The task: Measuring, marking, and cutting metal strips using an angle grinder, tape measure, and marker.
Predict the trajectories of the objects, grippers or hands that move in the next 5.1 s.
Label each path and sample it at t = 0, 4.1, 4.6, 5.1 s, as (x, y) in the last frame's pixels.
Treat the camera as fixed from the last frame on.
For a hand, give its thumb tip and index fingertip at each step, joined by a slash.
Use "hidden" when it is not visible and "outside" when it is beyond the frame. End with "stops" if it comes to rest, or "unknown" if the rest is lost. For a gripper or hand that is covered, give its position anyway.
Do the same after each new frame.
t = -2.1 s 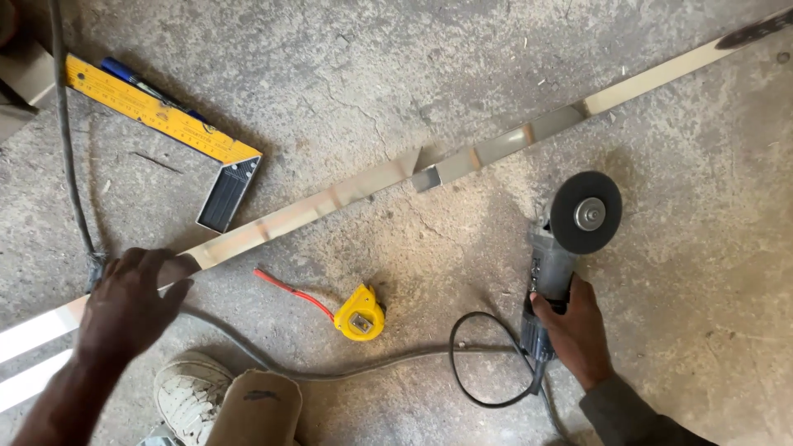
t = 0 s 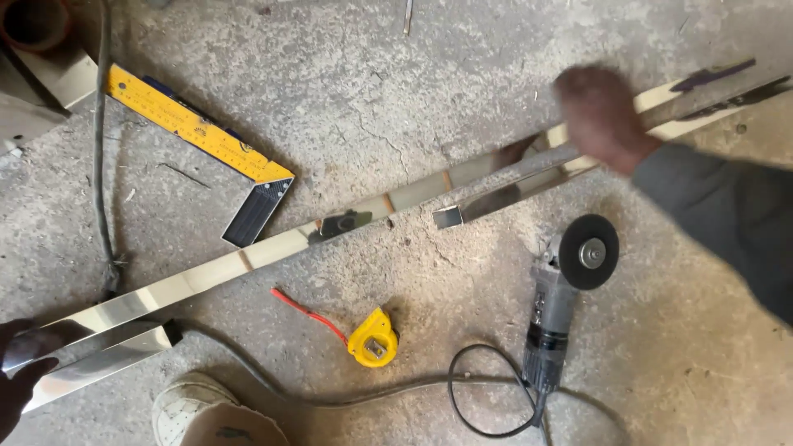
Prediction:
yellow tape measure: (373, 341) (526, 171) (481, 179) (55, 356)
long shiny metal strip: (372, 211) (339, 210) stops
right hand: (588, 109)/(578, 115) (695, 92)/(683, 96) (670, 89)/(663, 95) (401, 214)/(383, 161)

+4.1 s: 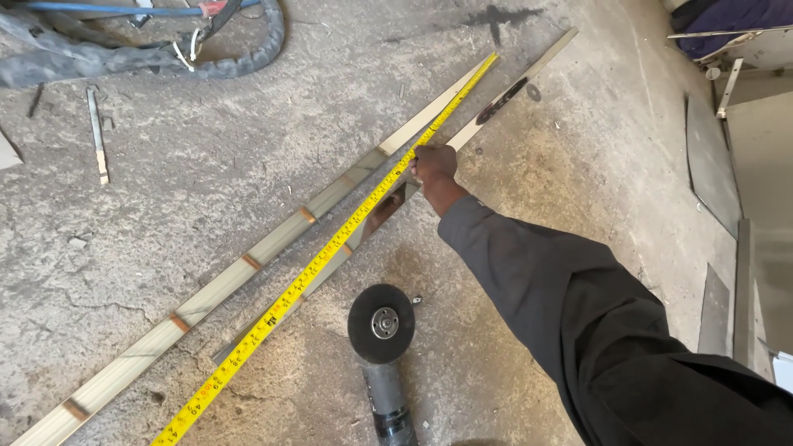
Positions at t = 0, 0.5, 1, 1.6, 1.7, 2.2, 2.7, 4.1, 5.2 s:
yellow tape measure: (335, 248) (293, 273) outside outside outside outside outside outside outside
right hand: (420, 149)/(414, 154) (401, 153)/(401, 157) (134, 412)/(60, 380) (139, 365)/(119, 365) (184, 325)/(167, 321) (94, 362)/(68, 379) outside (131, 392)/(83, 385) outside

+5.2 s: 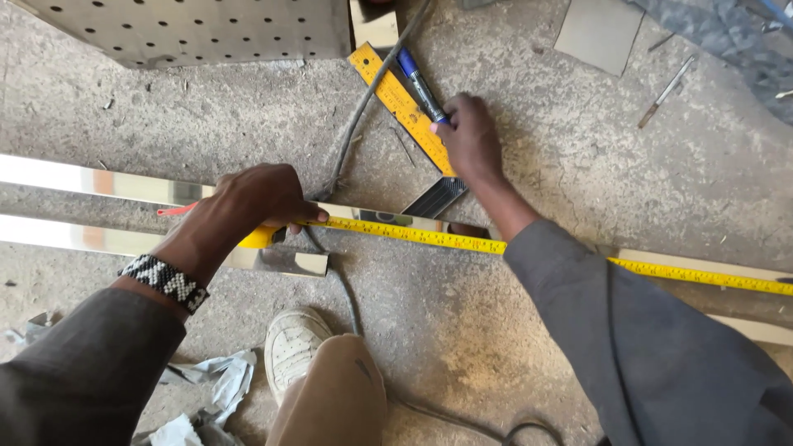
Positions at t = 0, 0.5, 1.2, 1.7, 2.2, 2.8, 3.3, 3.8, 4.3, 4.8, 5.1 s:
blue and black marker: (423, 89) (432, 203) (469, 173) (509, 160) (500, 192) (533, 187) (593, 214) (563, 212) (561, 213) (563, 213) (578, 214)
blue marker cap: (406, 62) (402, 200) (456, 144) (491, 153) (489, 162) (488, 172) stops
right hand: (436, 123)/(451, 110) (518, 199)/(513, 175) (460, 151)/(444, 160) (500, 162)/(528, 131) (491, 199)/(481, 162) (509, 190)/(501, 195) (562, 213)/(556, 213) (538, 223)/(540, 240) (532, 223)/(537, 245) (535, 221)/(539, 244) (549, 217)/(546, 224)

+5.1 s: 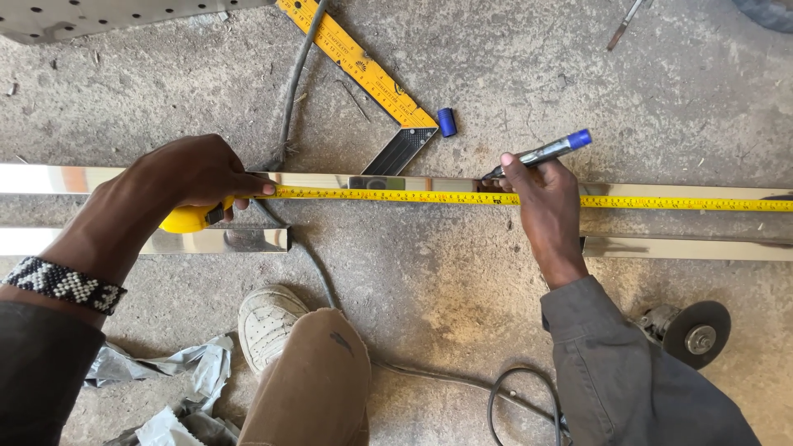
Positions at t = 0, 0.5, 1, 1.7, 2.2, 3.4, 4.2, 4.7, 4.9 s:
yellow tape measure: (192, 216) (160, 249) (403, 316) outside (376, 398) (254, 436) (279, 295) (221, 53) (221, 53)
blue and black marker: (538, 155) (583, 205) (543, 290) (539, 367) (665, 324) (619, 297) (469, 366) (483, 283) (477, 247)
left hand: (270, 192)/(247, 205) (261, 221)/(224, 256) (547, 337)/(499, 322) outside outside/(470, 427) outside/(360, 419) (317, 251)/(286, 270) (366, 258)/(367, 249) (495, 345)/(474, 321)
right hand: (507, 161)/(507, 170) (558, 217)/(567, 199) (559, 306)/(555, 290) outside/(595, 434) (646, 373)/(679, 367) (612, 323)/(603, 346) outside/(470, 414) (479, 336)/(478, 300) (502, 329)/(483, 253)

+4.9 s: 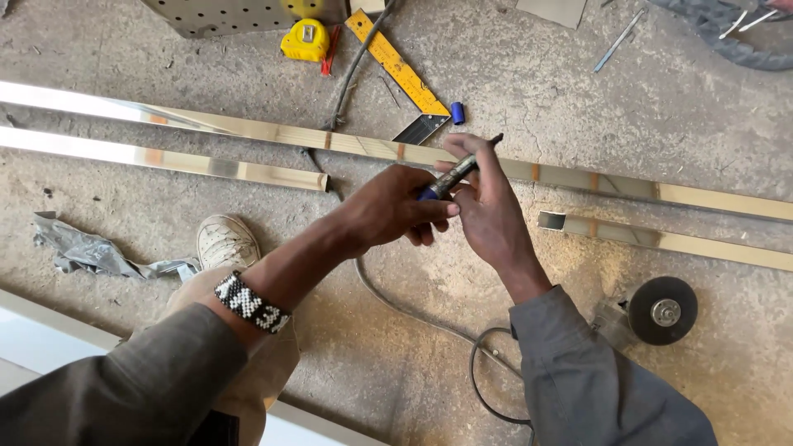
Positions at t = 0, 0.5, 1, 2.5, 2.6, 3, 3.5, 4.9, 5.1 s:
grey angle grinder: (615, 330) (615, 330) (615, 330) (615, 330) (615, 330) (615, 330) (614, 324) (562, 259) (561, 256)
blue and black marker: (458, 171) (486, 134) (450, 119) (417, 152) (395, 103) (373, 72) stops
blue marker cap: (457, 113) (457, 113) (429, 108) (387, 115) (382, 77) (375, 47) stops
left hand: (451, 203)/(446, 205) (414, 164)/(401, 167) (395, 136)/(380, 131) (399, 99)/(370, 95) (382, 81)/(347, 82) (439, 94)/(437, 142) (555, 351)/(533, 312) (508, 278)/(509, 251) (415, 161)/(423, 136)
right hand: (458, 194)/(447, 136) (479, 127)/(468, 122) (422, 121)/(430, 106) (408, 134)/(410, 124) (406, 118)/(418, 97) (663, 299)/(676, 298) (584, 324)/(592, 326) (565, 244)/(544, 242) (555, 248)/(546, 244)

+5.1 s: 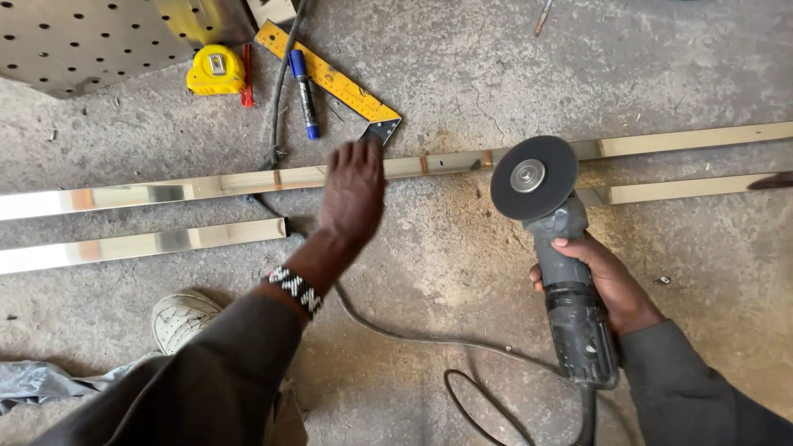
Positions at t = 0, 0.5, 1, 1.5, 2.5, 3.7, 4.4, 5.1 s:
grey angle grinder: (564, 258) (490, 220) (472, 217) (474, 214) (485, 228) (481, 223) (462, 198) (479, 219)
long shiny metal strip: (396, 168) (381, 172) (376, 174) (376, 175) (379, 177) (378, 178) (375, 180) (369, 179)
left hand: (379, 185)/(380, 155) (348, 191)/(357, 163) (347, 189)/(358, 164) (350, 189)/(359, 163) (358, 184)/(361, 176) stops
right hand: (554, 248)/(541, 242) (499, 223)/(532, 177) (483, 221)/(521, 174) (484, 215)/(514, 166) (481, 231)/(518, 186) (470, 225)/(528, 186) (442, 210)/(510, 170) (471, 225)/(527, 182)

